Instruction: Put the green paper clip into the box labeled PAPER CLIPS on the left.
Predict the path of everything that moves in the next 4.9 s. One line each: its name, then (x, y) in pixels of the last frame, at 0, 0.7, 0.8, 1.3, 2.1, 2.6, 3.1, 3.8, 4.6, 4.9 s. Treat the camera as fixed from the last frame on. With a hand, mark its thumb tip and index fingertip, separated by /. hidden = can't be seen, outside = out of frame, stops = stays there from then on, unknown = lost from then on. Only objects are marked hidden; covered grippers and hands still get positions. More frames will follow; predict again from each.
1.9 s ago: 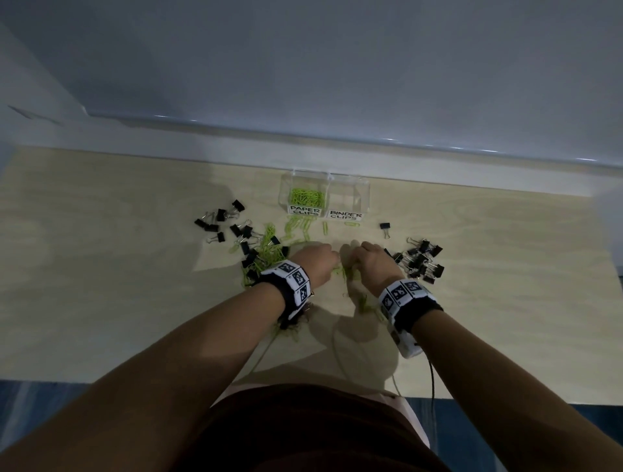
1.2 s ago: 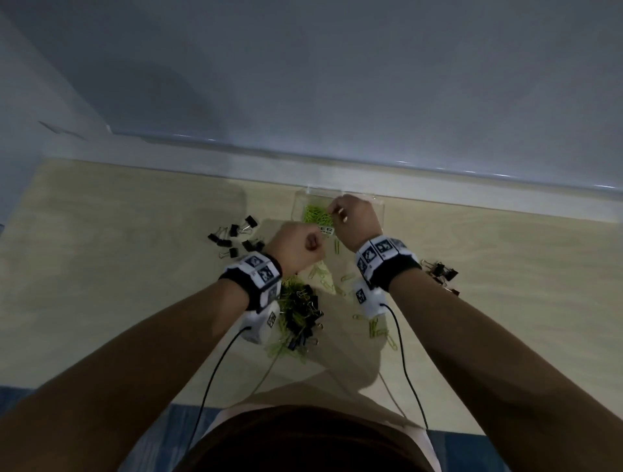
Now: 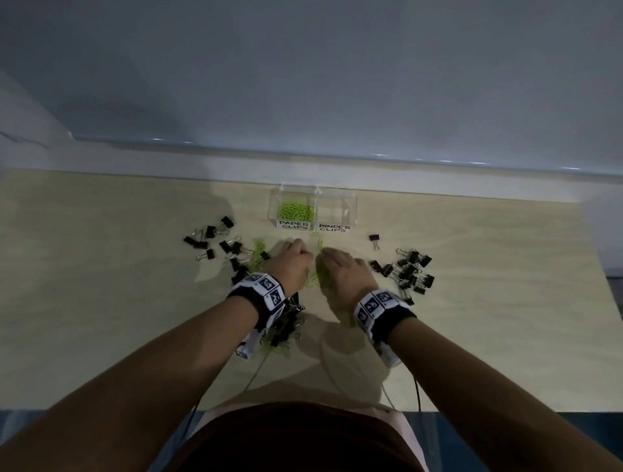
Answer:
bunch of green paper clips: (316, 267) (327, 275) (324, 277) (320, 281) (302, 222) (303, 214) hidden hidden hidden hidden
bunch of green paper clips: hidden hidden hidden hidden (323, 277) (323, 277) (328, 279) (326, 280) (298, 203) (304, 211)
left hand: (302, 267)/(306, 260) (314, 285)/(322, 265) (310, 284)/(319, 259) (315, 290)/(316, 270) (299, 229)/(302, 223) (294, 217)/(301, 207) (312, 289)/(321, 268) (321, 281)/(324, 271) (288, 209)/(290, 210) (294, 203)/(299, 197)
right hand: (324, 278)/(319, 254) (350, 304)/(343, 293) (350, 292)/(342, 282) (330, 299)/(326, 271) (332, 246)/(327, 236) (331, 235)/(323, 228) (359, 312)/(364, 305) (337, 286)/(332, 276) (302, 201)/(300, 198) (325, 225)/(315, 215)

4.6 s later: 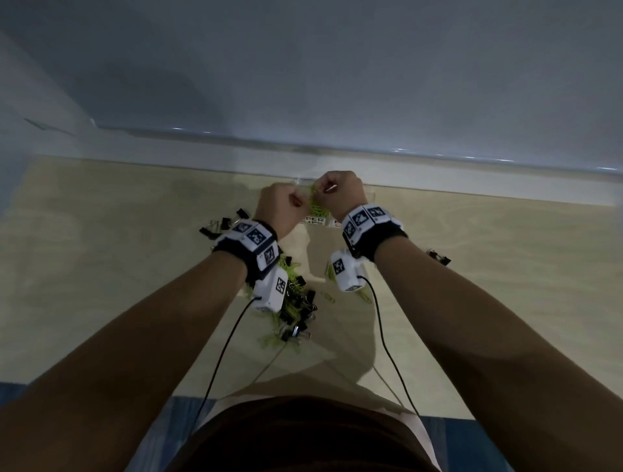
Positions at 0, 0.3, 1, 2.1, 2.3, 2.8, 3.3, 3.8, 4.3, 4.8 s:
bunch of green paper clips: hidden (343, 275) (338, 277) (314, 196) (319, 207) hidden hidden hidden hidden hidden
left hand: (304, 204)/(305, 205) (310, 197)/(315, 192) (337, 287)/(339, 274) (303, 192)/(306, 188) (311, 197)/(313, 190) (348, 282)/(347, 269) (341, 273)/(336, 266) (333, 273)/(328, 271) (311, 246)/(318, 238) (304, 237)/(304, 232)
right hand: (318, 196)/(316, 193) (340, 221)/(331, 211) (353, 289)/(346, 278) (324, 204)/(318, 192) (354, 236)/(346, 229) (366, 312)/(368, 297) (372, 308)/(370, 287) (367, 307)/(368, 280) (356, 236)/(348, 233) (327, 247)/(325, 243)

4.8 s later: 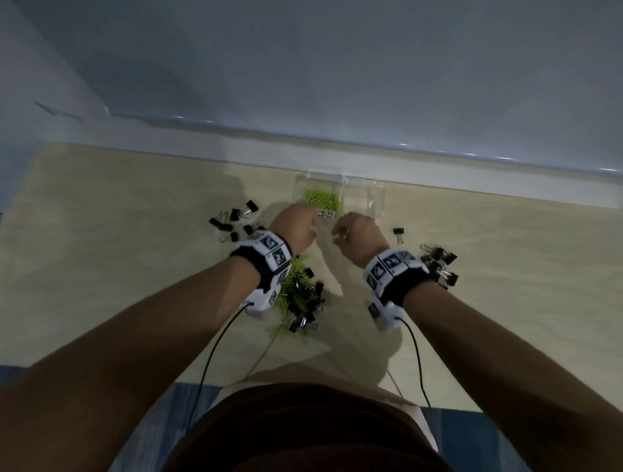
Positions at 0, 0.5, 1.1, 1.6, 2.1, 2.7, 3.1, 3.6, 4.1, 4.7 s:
black binder clip: hidden (310, 262) (267, 263) (237, 269) (210, 275) stops
black binder clip: hidden (320, 290) (336, 279) (367, 278) (394, 277) stops
black binder clip: hidden hidden hidden hidden (299, 290) (233, 273) (226, 273) stops
black binder clip: hidden hidden (322, 304) (322, 304) (321, 304) (357, 284) (379, 272) stops
black binder clip: hidden hidden hidden hidden hidden hidden (288, 300) (231, 271) (221, 272) (221, 272)
black binder clip: hidden hidden hidden hidden hidden hidden (303, 309) (320, 291) (382, 291) (382, 291)
left hand: (315, 230)/(314, 224) (316, 263)/(317, 254) (270, 266)/(272, 242) (238, 271)/(237, 253) (300, 291)/(301, 282) (245, 273)/(240, 264) (293, 304)/(290, 291) (227, 273)/(232, 266) (295, 314)/(305, 293) (300, 312)/(304, 299)
right hand: (337, 240)/(335, 236) (323, 293)/(323, 285) (337, 283)/(341, 277) (386, 281)/(388, 268) (321, 310)/(326, 302) (355, 293)/(363, 283) (299, 309)/(303, 297) (330, 285)/(324, 287) (327, 299)/(315, 287) (331, 306)/(324, 299)

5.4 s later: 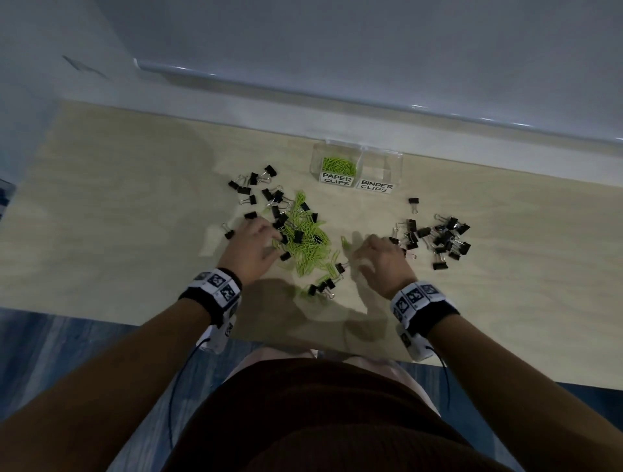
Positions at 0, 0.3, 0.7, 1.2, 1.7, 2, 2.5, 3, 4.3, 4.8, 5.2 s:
black binder clip: (340, 268) (339, 265) (405, 235) hidden hidden hidden hidden hidden hidden hidden hidden
bunch of green paper clips: (309, 243) (309, 243) (309, 243) (309, 243) (309, 243) (309, 243) (309, 243) (309, 243) (309, 243) (309, 243) (314, 228)
left hand: (280, 248)/(278, 240) (321, 295)/(317, 279) (300, 259)/(297, 258) (319, 282)/(323, 270) (329, 285)/(327, 273) (315, 263)/(313, 257) (275, 223)/(282, 206) (283, 221)/(285, 213) (276, 230)/(282, 219) (297, 252)/(298, 227) (303, 242)/(304, 231)
right hand: (361, 266)/(354, 260) (342, 271)/(335, 260) (404, 238)/(403, 235) (338, 292)/(332, 279) (354, 272)/(355, 270) (397, 242)/(403, 236) (295, 242)/(299, 223) (295, 246)/(297, 228) (324, 244)/(318, 230) (360, 243)/(363, 233) (317, 253)/(313, 229)

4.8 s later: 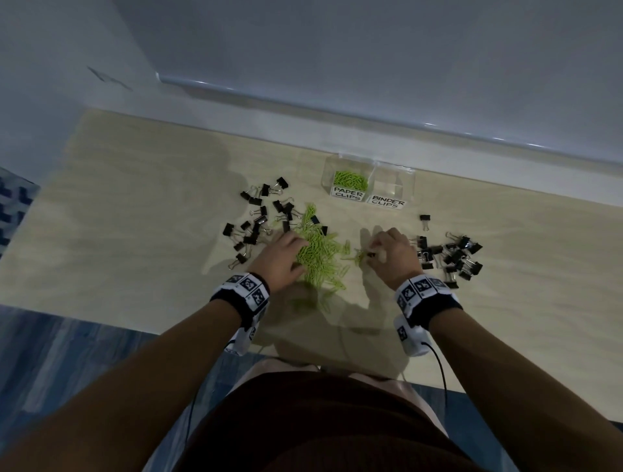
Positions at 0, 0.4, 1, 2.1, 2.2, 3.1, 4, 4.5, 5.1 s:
bunch of green paper clips: (319, 256) (327, 254) (361, 157) hidden hidden hidden hidden hidden hidden
bunch of green paper clips: hidden hidden (346, 253) (321, 253) (323, 255) (351, 179) hidden hidden hidden
left hand: (306, 266)/(308, 240) (312, 256)/(313, 244) (335, 194)/(337, 192) (314, 256)/(313, 253) (314, 254)/(310, 255) (328, 221)/(329, 213) (326, 246)/(330, 239) (352, 168)/(353, 162) (334, 287)/(322, 245)
right hand: (369, 259)/(372, 249) (326, 267)/(322, 243) (367, 223)/(366, 219) (335, 257)/(326, 244) (341, 259)/(333, 251) (368, 221)/(360, 210) (355, 256)/(347, 254) (371, 169)/(371, 167) (337, 279)/(325, 247)

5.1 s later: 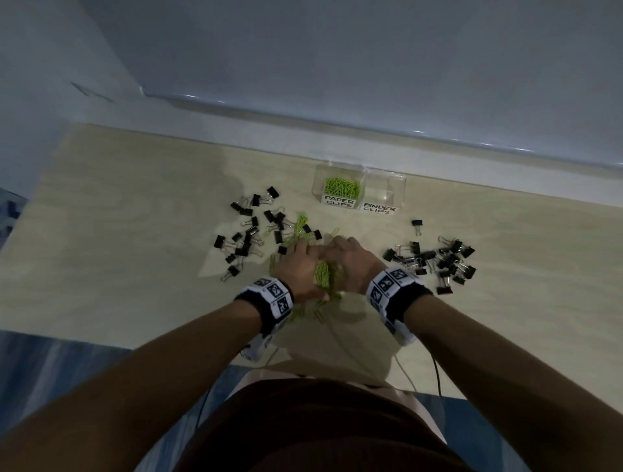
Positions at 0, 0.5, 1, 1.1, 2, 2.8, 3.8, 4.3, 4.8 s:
bunch of green paper clips: (322, 274) (327, 271) (348, 179) (343, 186) hidden hidden hidden hidden hidden
bunch of green paper clips: hidden hidden (342, 285) (342, 285) (342, 285) (340, 279) (330, 270) (351, 186) (343, 186)
left hand: (328, 297)/(315, 254) (316, 274)/(316, 270) (328, 210)/(327, 206) (332, 183)/(332, 182) (314, 236)/(319, 229) (324, 248)/(341, 240) (316, 267)/(318, 262) (342, 190)/(338, 184) (318, 188)/(323, 185)
right hand: (331, 289)/(318, 256) (342, 273)/(338, 270) (347, 183)/(348, 177) (349, 178)/(347, 169) (378, 263)/(375, 255) (351, 277)/(345, 267) (348, 276)/(342, 272) (364, 198)/(366, 191) (369, 198)/(357, 195)

